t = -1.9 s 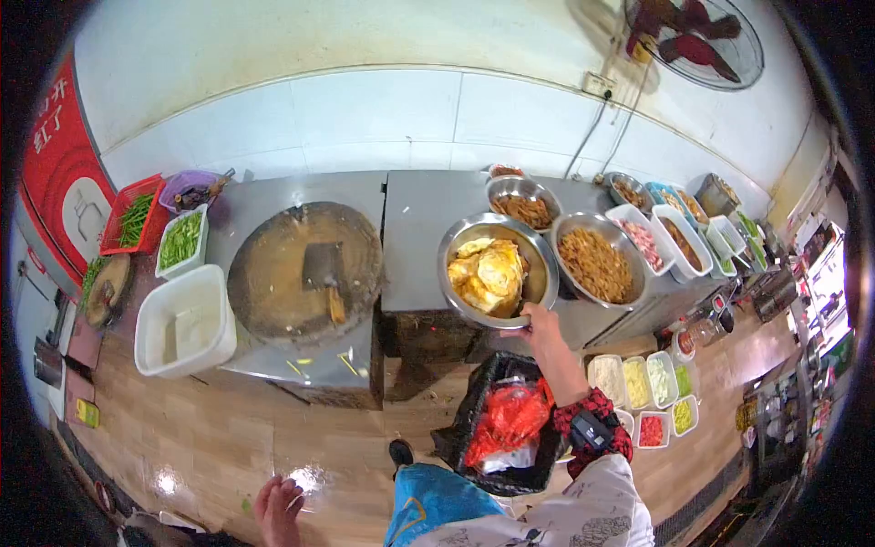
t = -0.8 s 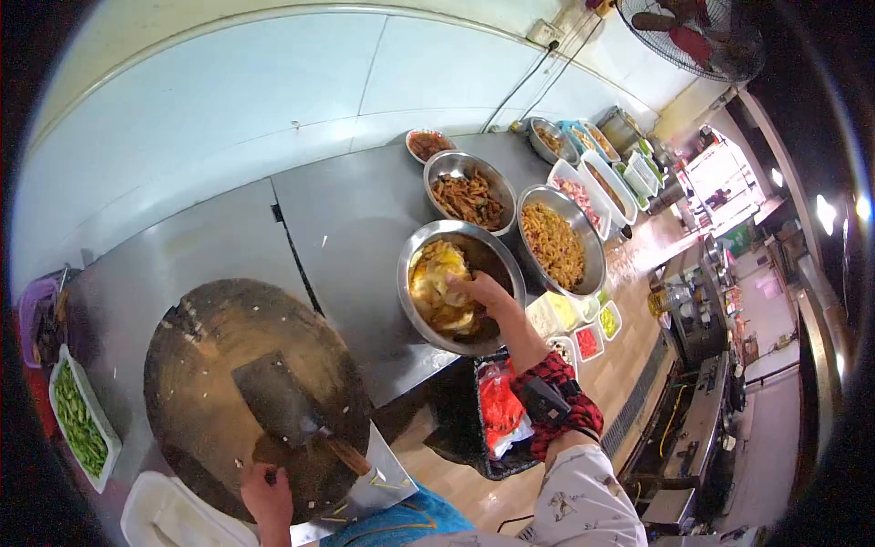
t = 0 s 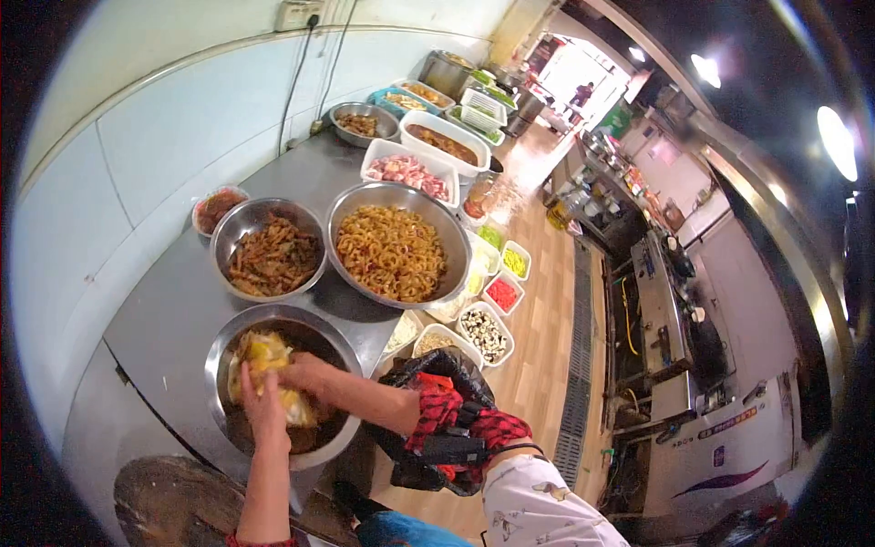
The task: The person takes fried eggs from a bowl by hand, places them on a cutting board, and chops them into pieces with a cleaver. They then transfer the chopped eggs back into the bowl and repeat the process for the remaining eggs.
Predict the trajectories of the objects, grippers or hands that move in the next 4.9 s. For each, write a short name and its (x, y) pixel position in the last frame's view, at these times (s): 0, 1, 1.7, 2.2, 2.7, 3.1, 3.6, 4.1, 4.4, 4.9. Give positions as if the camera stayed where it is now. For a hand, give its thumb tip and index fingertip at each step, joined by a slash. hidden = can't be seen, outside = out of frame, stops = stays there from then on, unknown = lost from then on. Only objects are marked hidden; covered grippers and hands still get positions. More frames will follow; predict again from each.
cleaver with wooden handle: (232, 526) (232, 526) (232, 526) (238, 539) outside outside outside (190, 545) outside outside
bunch of fried eggs: (271, 369) (175, 498) outside outside hidden outside outside hidden outside hidden
left hand: (269, 369)/(247, 361) (183, 544)/(153, 502) outside outside unknown
right hand: (267, 375)/(273, 370) (196, 540)/(182, 492) outside/(216, 534) outside outside outside outside outside outside outside

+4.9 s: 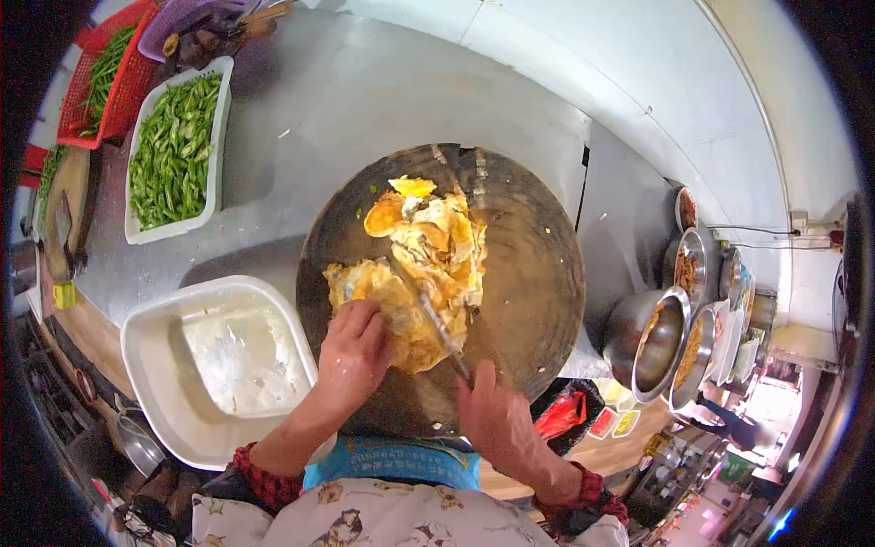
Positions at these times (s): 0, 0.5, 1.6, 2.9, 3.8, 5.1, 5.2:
cleaver with wooden handle: (425, 308) (419, 278) (365, 322) (508, 292) (446, 322) (408, 359) (418, 359)
bunch of fried eggs: (409, 276) (408, 272) (410, 273) (466, 292) stops
left hand: (388, 341)/(385, 324) (384, 349)/(384, 330) (377, 361)/(371, 343) (446, 343)/(435, 317) (415, 368)/(410, 353) (392, 403)/(390, 400) (395, 405)/(393, 400)
right hand: (456, 389)/(477, 385) (439, 334)/(455, 326) (402, 373)/(421, 368) (539, 340)/(553, 337) (487, 364)/(509, 353) (448, 397)/(468, 389) (454, 386)/(474, 373)

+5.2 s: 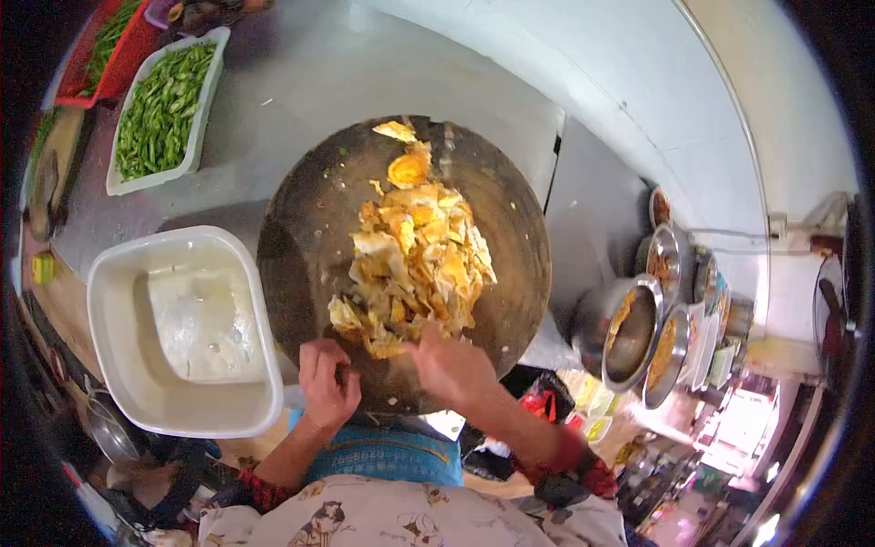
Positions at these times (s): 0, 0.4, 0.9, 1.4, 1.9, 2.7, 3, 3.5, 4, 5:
cleaver with wooden handle: (372, 317) (548, 311) (505, 312) (400, 285) (380, 324) (582, 407) (579, 435) (592, 443) (585, 436) (567, 400)
bunch of fried eggs: (621, 316) (621, 316) (621, 316) (621, 316) (621, 316) (621, 316) (621, 316) (598, 322) (608, 335) (469, 275)
left hand: (348, 371)/(345, 363) (401, 313)/(403, 297) (382, 319)/(377, 318) (295, 333)/(292, 336) (349, 360)/(342, 354) (457, 324)/(477, 280) (635, 345)/(645, 325) (593, 333)/(604, 341) (617, 330)/(624, 337) (517, 311)/(492, 248)
right hand: (409, 350)/(430, 340) (532, 355)/(538, 355) (481, 398)/(499, 389) (409, 359)/(427, 352) (410, 382)/(417, 369) (568, 445)/(572, 436) (575, 464)/(579, 453) (585, 465)/(583, 465) (575, 458)/(578, 453) (574, 439)/(578, 423)

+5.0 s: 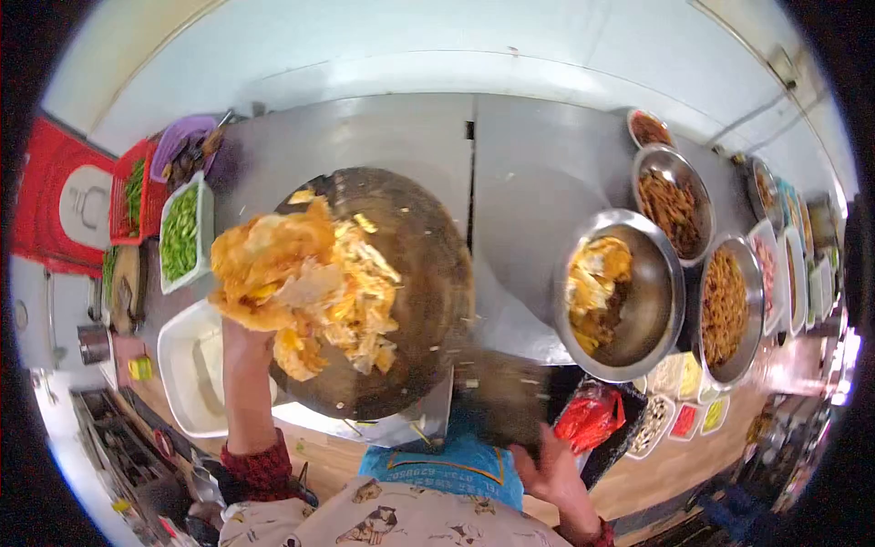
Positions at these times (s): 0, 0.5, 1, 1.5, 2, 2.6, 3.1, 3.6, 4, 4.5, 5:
cleaver with wooden handle: (502, 397) (344, 308) (320, 297) (294, 275) (278, 286) (276, 325) (300, 293) (288, 316) (287, 324) (285, 322) (297, 344)
bunch of fried eggs: (278, 278) (303, 323) (331, 336) (334, 338) (328, 338) (345, 337) (350, 338) (356, 334) (356, 329) (368, 325) (372, 317)
left hand: (287, 292)/(261, 254) (287, 340)/(262, 313) (306, 345)/(294, 320) (296, 337)/(291, 327) (280, 356)/(272, 339) (299, 403)/(285, 390) (295, 384)/(288, 372) (303, 384)/(289, 373) (315, 385)/(298, 379) (322, 387)/(311, 379) (322, 393)/(310, 380)
right hand: (520, 448)/(527, 427) (379, 343)/(393, 332) (339, 373)/(351, 365) (304, 326)/(316, 309) (288, 334)/(304, 322) (290, 357)/(303, 350) (317, 325)/(333, 318) (307, 319)/(315, 302) (316, 328)/(319, 312) (308, 333)/(321, 319) (314, 369)/(327, 351)

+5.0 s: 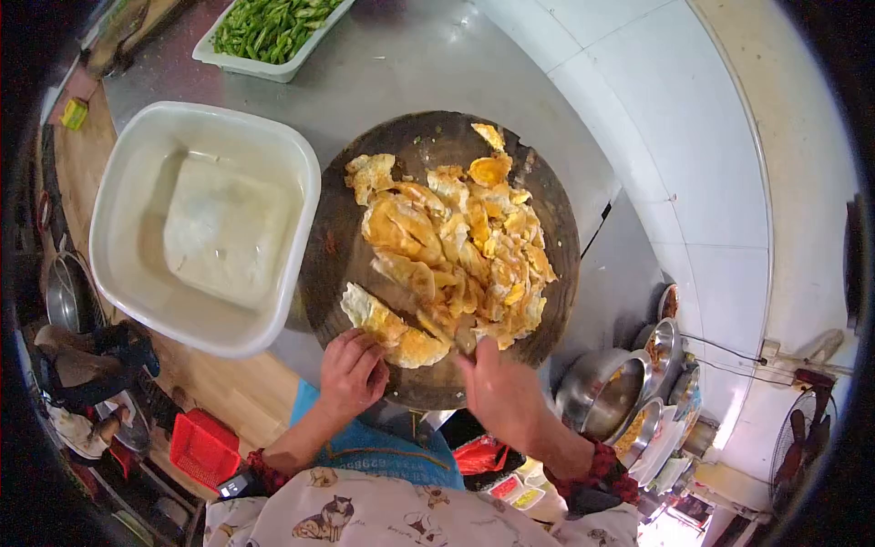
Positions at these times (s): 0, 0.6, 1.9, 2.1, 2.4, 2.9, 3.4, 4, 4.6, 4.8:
cleaver with wooden handle: (427, 312) (516, 297) (431, 263) (462, 189) (505, 249) (543, 372) (607, 486) (600, 497) (589, 489) (586, 490)
bunch of fried eggs: (405, 273) (414, 264) (567, 400) stops
bunch of fried eggs: (614, 376) (614, 376) (614, 376) (614, 376) (614, 376) (614, 376) (614, 376) (584, 372) (598, 393) (593, 387)
left hand: (378, 363)/(382, 346) (402, 346)/(411, 338) (271, 225)/(277, 215) (280, 204)/(289, 194) (375, 204)/(384, 165) (471, 285)/(490, 272) (622, 408)/(634, 401) (574, 390)/(582, 389) (600, 394)/(615, 399) (599, 389)/(610, 396)
right hand: (453, 364)/(479, 352) (503, 385)/(520, 367) (431, 333)/(452, 334) (438, 278)/(458, 285) (481, 319)/(498, 320) (514, 427)/(522, 426) (590, 501)/(586, 496) (589, 504)/(584, 500) (578, 495)/(575, 493) (577, 495)/(573, 492)

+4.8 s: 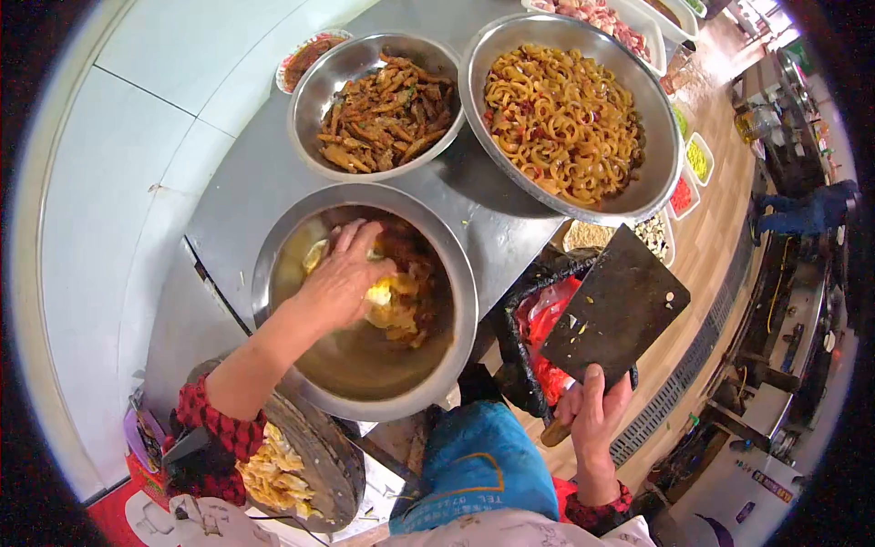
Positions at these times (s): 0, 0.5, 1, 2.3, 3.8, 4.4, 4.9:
cleaver with wooden handle: (615, 312) (609, 310) (609, 317) (292, 462) (251, 482) (221, 499) (217, 516)
bunch of fried eggs: (379, 287) (381, 294) (395, 301) (277, 492) (256, 498) stops
left hand: (364, 302)/(392, 258) (366, 301)/(375, 254) (373, 295)/(378, 271) (291, 515)/(272, 506) (273, 514)/(266, 515) (279, 524)/(269, 526) (284, 527)/(277, 528)
right hand: (595, 366)/(593, 356) (592, 361)/(593, 351) (587, 370)/(591, 358) (333, 514)/(313, 488) (275, 500)/(273, 492) (243, 519)/(242, 514) (243, 544)/(240, 535)

